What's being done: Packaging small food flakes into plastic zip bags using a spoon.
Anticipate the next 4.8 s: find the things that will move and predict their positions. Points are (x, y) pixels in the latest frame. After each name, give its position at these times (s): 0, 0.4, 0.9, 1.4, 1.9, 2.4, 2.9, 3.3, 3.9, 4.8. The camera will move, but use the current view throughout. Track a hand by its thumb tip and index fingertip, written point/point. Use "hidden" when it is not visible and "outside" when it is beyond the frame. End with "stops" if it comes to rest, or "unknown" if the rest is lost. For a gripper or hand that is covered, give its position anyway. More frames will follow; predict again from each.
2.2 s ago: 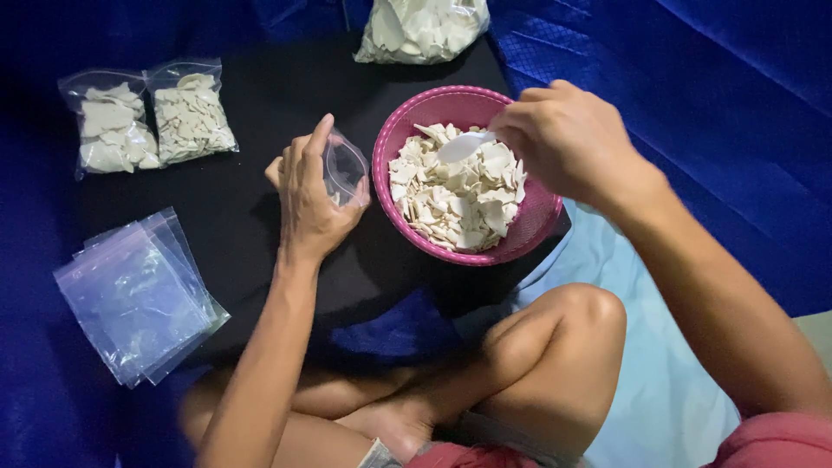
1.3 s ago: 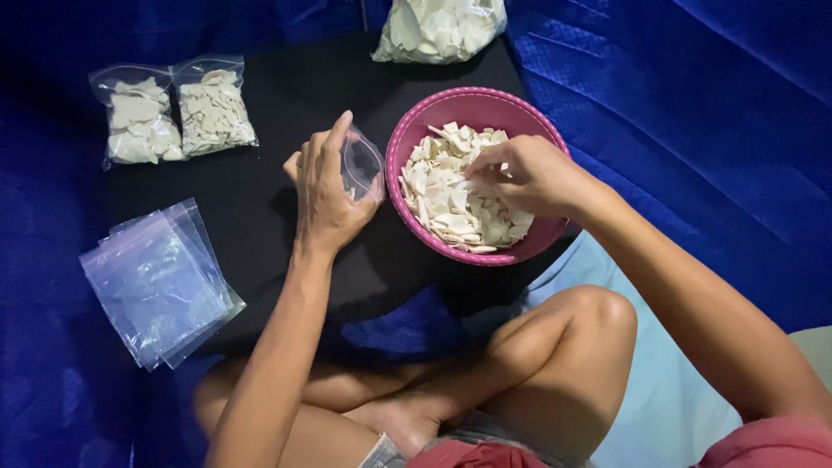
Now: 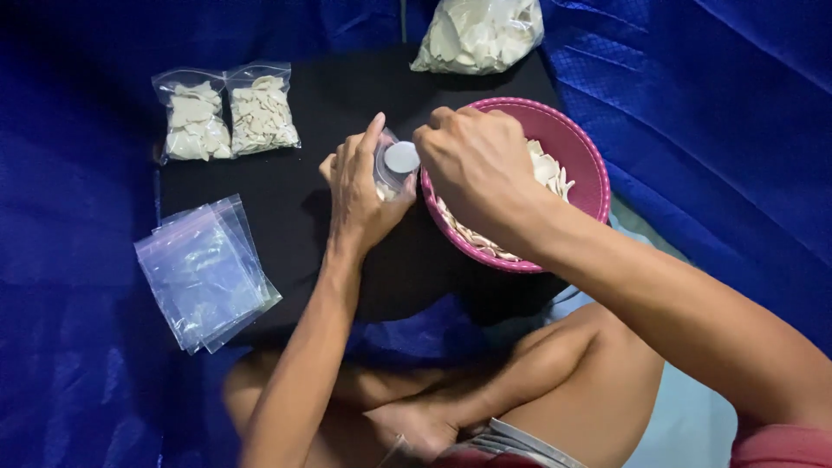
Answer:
white plastic spoon: (407, 157) (521, 191) (496, 203) (500, 173) (424, 143) (524, 186) stops
clear zip bag, partly filled: (393, 172) (393, 172) (391, 173) (394, 175) (391, 172) (337, 186) (326, 194) (301, 189) (282, 234) (277, 244)
left hand: (415, 181)/(383, 113) (414, 186)/(384, 116) (411, 185)/(381, 117) (414, 187)/(387, 117) (416, 184)/(381, 117) (300, 156)/(374, 129) (315, 202)/(336, 197) (267, 228)/(258, 201) (254, 260)/(203, 221) (254, 263)/(257, 250)
right hand: (442, 152)/(437, 157) (557, 181)/(566, 189) (511, 206)/(506, 202) (522, 176)/(512, 178) (464, 140)/(459, 147) (460, 181)/(447, 148) (332, 194)/(325, 157) (338, 164)/(345, 130) (325, 223)/(324, 202) (316, 205)/(314, 198)

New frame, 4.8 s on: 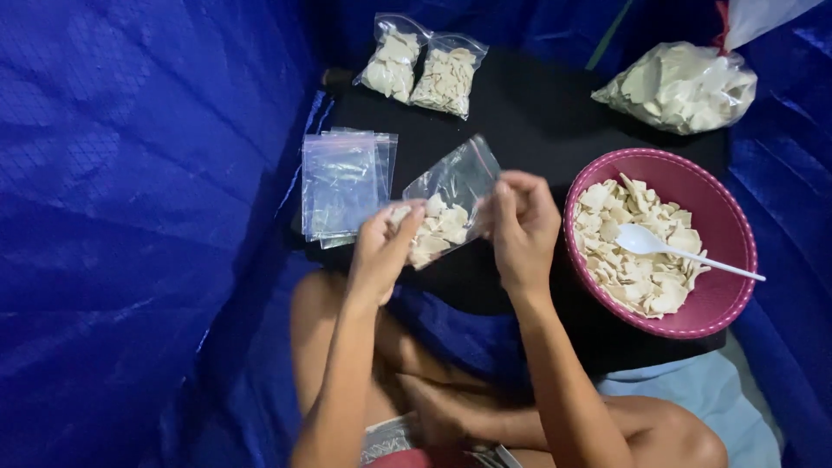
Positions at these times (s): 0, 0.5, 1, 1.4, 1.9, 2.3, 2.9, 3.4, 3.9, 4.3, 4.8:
clear zip bag, partly filled: (446, 204) (448, 189) (469, 178) (466, 194) (474, 197) (487, 197) (481, 221) (450, 223) (451, 231) (458, 231) (494, 251)
left hand: (418, 212)/(418, 203) (453, 237)/(454, 223) (423, 211)/(410, 191) (445, 221)/(430, 203) (440, 218)/(444, 204) (466, 250)/(461, 231) (459, 229)/(415, 188) (425, 214)/(415, 193) (428, 213)/(409, 179) (443, 214)/(412, 170) (501, 301)/(515, 190)
right hand: (501, 185)/(499, 179) (463, 183)/(453, 185) (488, 199)/(479, 199) (499, 197)/(493, 183) (484, 210)/(479, 196) (506, 195)/(500, 183) (547, 188)/(543, 169) (506, 240)/(516, 211) (505, 252)/(521, 221) (496, 248)/(518, 225) (510, 240)/(526, 227)

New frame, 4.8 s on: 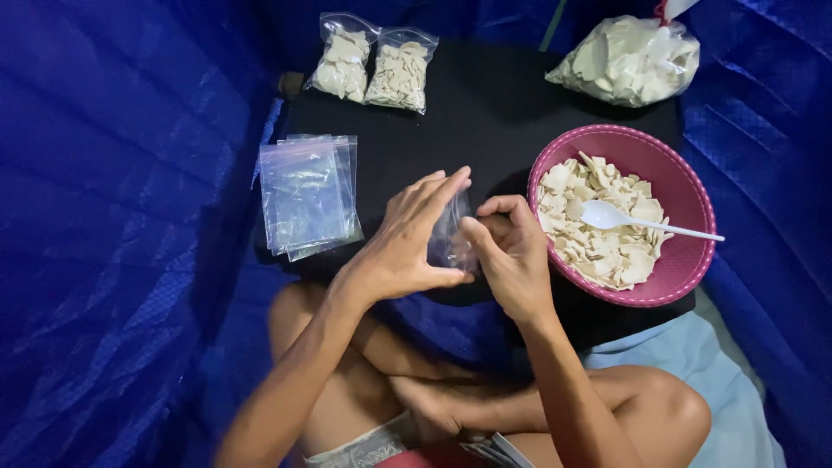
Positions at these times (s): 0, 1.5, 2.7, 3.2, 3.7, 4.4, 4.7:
white plastic spoon: (641, 222) (641, 222) (641, 222) (618, 220) (675, 212) (678, 220) (679, 224)
clear zip bag, partly filled: (451, 234) (458, 208) (525, 223) (524, 211) (534, 205) stops
left hand: (463, 283)/(465, 171) (372, 176)/(370, 148) (521, 294)/(528, 168) (556, 254)/(556, 173) (565, 244)/(557, 165) (564, 249)/(553, 164) (564, 251)/(553, 166)
right hand: (466, 222)/(481, 207) (477, 229)/(463, 230) (522, 250)/(531, 233) (652, 234)/(648, 223) (712, 227)/(710, 238) (638, 244)/(627, 261) (719, 236)/(708, 260)

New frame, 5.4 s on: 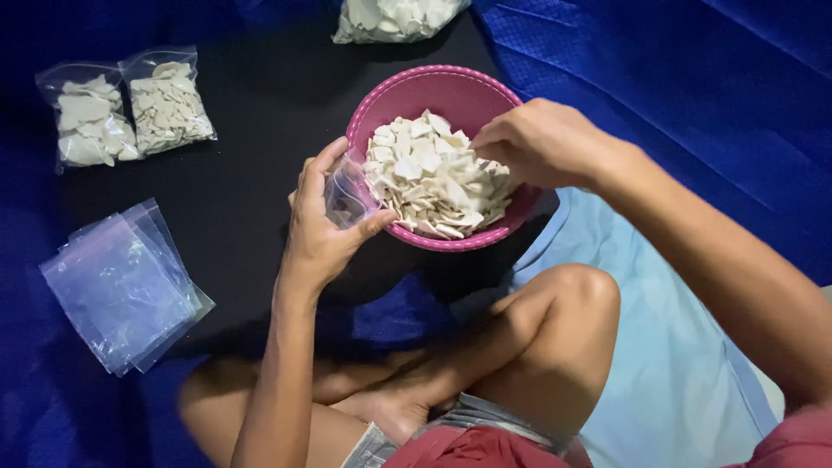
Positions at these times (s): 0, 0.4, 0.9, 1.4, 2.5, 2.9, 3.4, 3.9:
white plastic spoon: hidden hidden (475, 144) (492, 106) (471, 132) (380, 177) (467, 136) (487, 154)
clear zip bag, partly filled: (348, 195) (349, 193) (349, 191) (352, 191) (347, 192) (356, 199) (293, 200) (291, 178)
left hand: (403, 220)/(348, 139) (402, 220)/(348, 141) (400, 221)/(347, 143) (398, 220)/(347, 143) (397, 219)/(337, 138) (395, 220)/(335, 140) (259, 185)/(258, 134) (209, 210)/(229, 117)
right hand: (487, 153)/(501, 163) (500, 193)/(510, 190) (516, 133)/(514, 146) (524, 99)/(526, 114) (502, 127)/(490, 128) (420, 174)/(430, 174) (510, 135)/(515, 145) (333, 220)/(336, 220)

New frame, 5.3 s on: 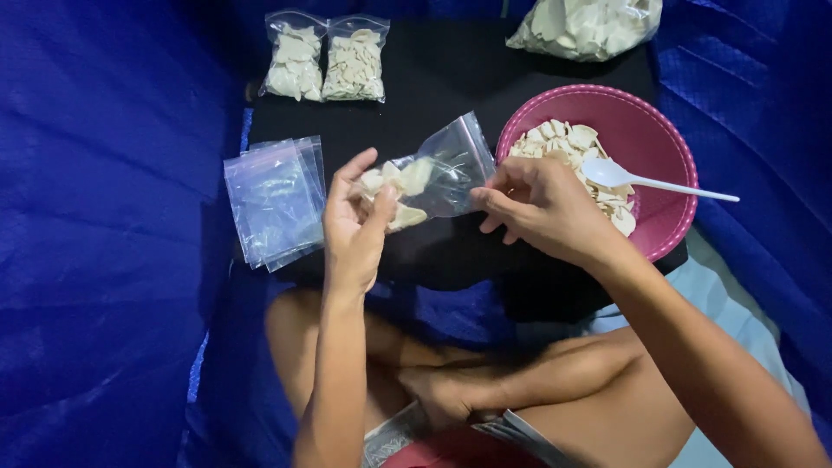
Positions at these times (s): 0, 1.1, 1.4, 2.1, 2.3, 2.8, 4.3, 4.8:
white plastic spoon: (647, 182) (647, 182) (615, 180) (619, 238) (606, 234) (670, 186) (602, 175) (496, 178)
clear zip bag, partly filled: (426, 178) (468, 187) (471, 186) (471, 193) (470, 193) (470, 190) (473, 194) (476, 193)
left hand: (392, 191)/(370, 158) (501, 225)/(471, 132) (507, 220)/(469, 127) (506, 221)/(471, 135) (503, 225)/(466, 139) (503, 220)/(464, 137) (508, 230)/(469, 139) (508, 226)/(467, 138)
right hand: (476, 194)/(483, 205) (560, 161)/(552, 130) (634, 186)/(639, 162) (648, 227)/(649, 235) (611, 218)/(606, 228) (715, 188)/(719, 207) (627, 188)/(614, 186) (536, 193)/(535, 194)

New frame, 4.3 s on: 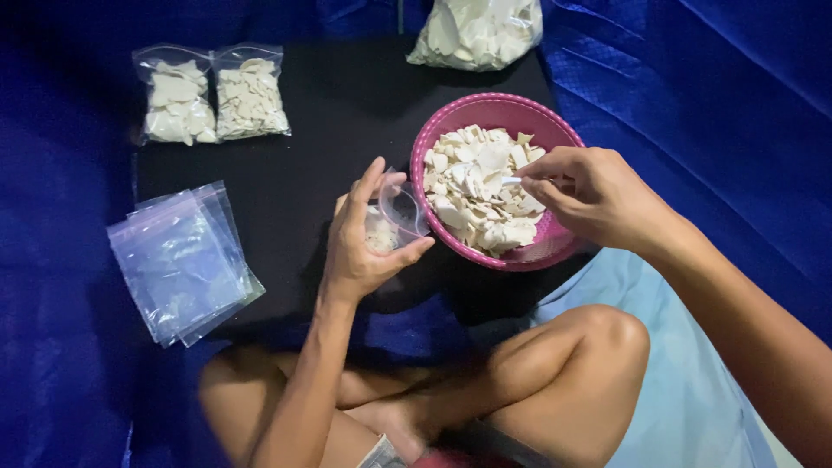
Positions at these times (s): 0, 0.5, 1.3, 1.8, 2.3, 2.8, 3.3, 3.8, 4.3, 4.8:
white plastic spoon: (512, 181) (410, 200) (466, 190) (495, 185) (505, 179) (474, 169) (518, 162) (482, 180) (492, 196) (492, 196)
clear zip bag, partly filled: (394, 214) (396, 214) (397, 216) (391, 216) (391, 216) (392, 218) (404, 214) (391, 202) (340, 207) (323, 225)
left hand: (435, 245)/(379, 160) (434, 241)/(377, 159) (436, 242)/(387, 161) (432, 241)/(380, 159) (431, 241)/(381, 160) (432, 241)/(385, 161) (438, 240)/(396, 161) (426, 219)/(379, 152) (375, 215)/(316, 154) (344, 213)/(289, 162)
right hand: (537, 189)/(526, 187) (453, 206)/(453, 208) (505, 205)/(498, 205) (514, 196)/(505, 189) (524, 190)/(514, 180) (521, 168)/(507, 177) (562, 173)/(559, 176) (504, 181)/(506, 182) (491, 161)/(480, 137) (546, 140)/(532, 112)

